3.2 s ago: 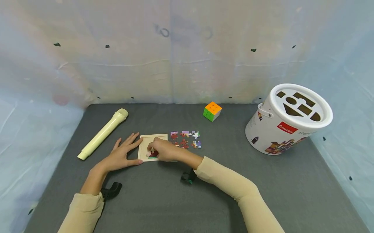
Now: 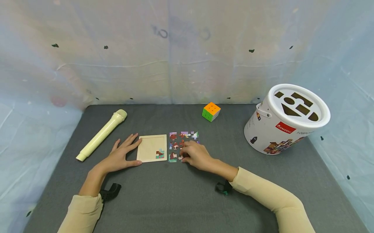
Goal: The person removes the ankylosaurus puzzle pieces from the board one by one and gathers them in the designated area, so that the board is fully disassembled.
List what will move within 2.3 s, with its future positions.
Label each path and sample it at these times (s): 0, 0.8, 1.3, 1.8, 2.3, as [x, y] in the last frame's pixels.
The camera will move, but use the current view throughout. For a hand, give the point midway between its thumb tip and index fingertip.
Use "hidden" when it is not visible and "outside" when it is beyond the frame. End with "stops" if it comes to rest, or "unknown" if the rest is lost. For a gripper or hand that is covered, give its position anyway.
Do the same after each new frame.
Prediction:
red and pale multicolored puzzle piece: [182, 157] [163, 149] [160, 150] [161, 151] hidden
right hand: [178, 160] [157, 153] [154, 156] [155, 159] unknown

